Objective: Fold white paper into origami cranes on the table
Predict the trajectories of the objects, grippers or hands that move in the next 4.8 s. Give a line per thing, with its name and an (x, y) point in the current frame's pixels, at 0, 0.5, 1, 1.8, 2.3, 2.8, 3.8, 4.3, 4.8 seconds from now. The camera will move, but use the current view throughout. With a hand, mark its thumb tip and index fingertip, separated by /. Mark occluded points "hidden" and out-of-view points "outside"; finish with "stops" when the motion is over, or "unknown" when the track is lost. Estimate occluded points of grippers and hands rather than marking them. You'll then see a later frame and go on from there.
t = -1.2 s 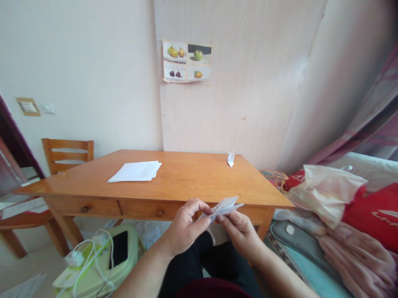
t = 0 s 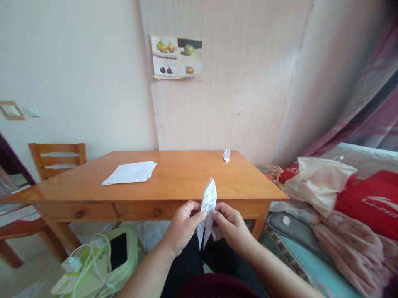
left hand: (208, 212)/(207, 214) (206, 213)/(199, 214) (209, 216)/(206, 212) (209, 213)/(207, 209) (209, 216)/(205, 217) (212, 219)/(208, 219) (208, 214)/(205, 215) (214, 218)/(210, 218) (213, 217)/(210, 214)
right hand: (212, 211)/(210, 216) (209, 212)/(208, 216) (211, 213)/(208, 216) (210, 214)/(210, 218) (215, 209)/(215, 203) (214, 211)/(217, 210) (213, 228)/(209, 220) (210, 218)/(210, 219) (212, 226)/(205, 222)

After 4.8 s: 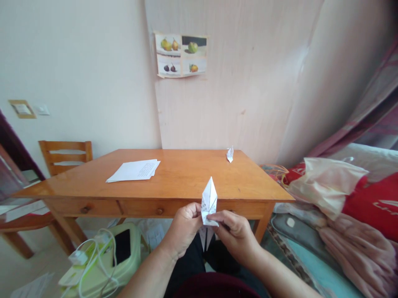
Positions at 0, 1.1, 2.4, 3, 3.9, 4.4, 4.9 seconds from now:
partly folded white origami paper: (209, 209) (206, 215) (199, 221) (195, 221) (195, 225) (196, 220) (196, 219)
left hand: (215, 217)/(212, 213) (204, 212)/(206, 218) (200, 217)/(200, 218) (195, 217)/(197, 219) (198, 220)/(202, 211) (196, 213)/(199, 212) (196, 213)/(199, 211)
right hand: (215, 225)/(207, 222) (215, 229)/(205, 224) (204, 217)/(205, 222) (198, 221)/(201, 227) (198, 217)/(203, 229) (192, 231)/(194, 232) (193, 233)/(194, 232)

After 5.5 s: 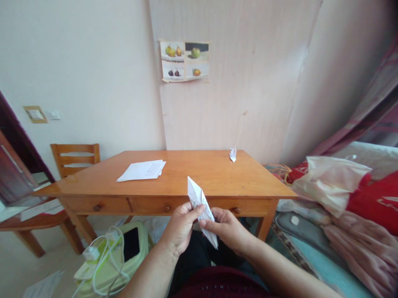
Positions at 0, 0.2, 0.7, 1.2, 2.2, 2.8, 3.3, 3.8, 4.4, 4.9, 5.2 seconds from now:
partly folded white origami paper: (204, 211) (203, 211) (203, 210) (204, 214) (208, 212) (208, 213) (208, 215) (210, 216) (211, 218) (211, 221) (212, 224)
left hand: (206, 206)/(208, 206) (205, 205)/(205, 205) (204, 204)/(204, 206) (206, 207)/(208, 203) (207, 212)/(204, 207) (208, 214)/(209, 209) (207, 213)/(210, 211) (206, 211)/(209, 212) (208, 212)/(208, 213) (209, 215)/(209, 211) (210, 213)/(209, 218)
right hand: (203, 223)/(205, 226) (207, 215)/(206, 226) (205, 218)/(203, 228) (208, 211)/(210, 218) (213, 214)/(212, 207) (215, 216)/(209, 210) (215, 215)/(211, 212) (215, 213)/(212, 209) (215, 212)/(212, 213) (215, 213)/(214, 218) (214, 214)/(215, 219)

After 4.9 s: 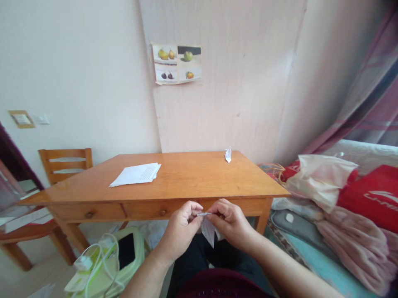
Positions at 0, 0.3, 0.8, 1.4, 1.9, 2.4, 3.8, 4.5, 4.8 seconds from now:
partly folded white origami paper: (206, 223) (207, 226) (205, 220) (198, 205) (199, 195) (207, 190) (209, 192) (214, 174) (212, 174)
left hand: (204, 217)/(204, 213) (204, 216)/(204, 220) (201, 210)/(202, 207) (190, 201)/(188, 203) (192, 194)/(190, 197) (203, 198)/(200, 201) (209, 198)/(207, 203) (214, 175)/(210, 178) (209, 176)/(206, 176)
right hand: (210, 215)/(209, 220) (209, 216)/(210, 221) (207, 216)/(207, 219) (217, 200)/(208, 207) (205, 201)/(199, 198) (205, 194)/(203, 196) (215, 186)/(210, 188) (219, 167)/(220, 170) (217, 170)/(218, 172)

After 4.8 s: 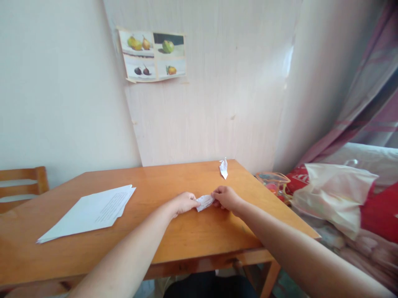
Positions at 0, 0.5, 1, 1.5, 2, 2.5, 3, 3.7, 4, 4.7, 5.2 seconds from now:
left hand: (201, 207)/(197, 207) (196, 203)/(198, 204) (202, 206)/(205, 209) (202, 206)/(204, 210) stops
right hand: (211, 195)/(213, 198) (212, 197)/(213, 199) (212, 191)/(212, 194) (208, 204)/(206, 205) (207, 202)/(208, 204) (208, 204)/(216, 210) (212, 203)/(218, 208) (210, 205)/(206, 208) (211, 206)/(206, 207) (222, 205)/(212, 200) (223, 181)/(217, 177)

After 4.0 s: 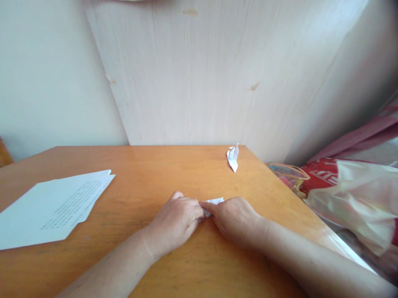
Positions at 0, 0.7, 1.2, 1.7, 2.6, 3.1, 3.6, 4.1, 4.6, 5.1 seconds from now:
partly folded white origami paper: (210, 206) (210, 208) (210, 207) (210, 208) (208, 209) (208, 208) (204, 210) stops
left hand: (200, 216)/(204, 226) (199, 217)/(203, 224) (198, 218)/(204, 223) (199, 220)/(206, 224) (202, 220)/(206, 226) (196, 223)/(206, 226) (190, 221)/(205, 223) (189, 208)/(197, 204) (197, 209)/(196, 206) (194, 206)/(196, 206)
right hand: (216, 213)/(208, 212) (232, 213)/(218, 202) (238, 180)/(227, 172) (234, 203)/(228, 205) (217, 205)/(214, 210) (220, 228)/(221, 228) (213, 220)/(208, 224) (210, 228)/(208, 229) stops

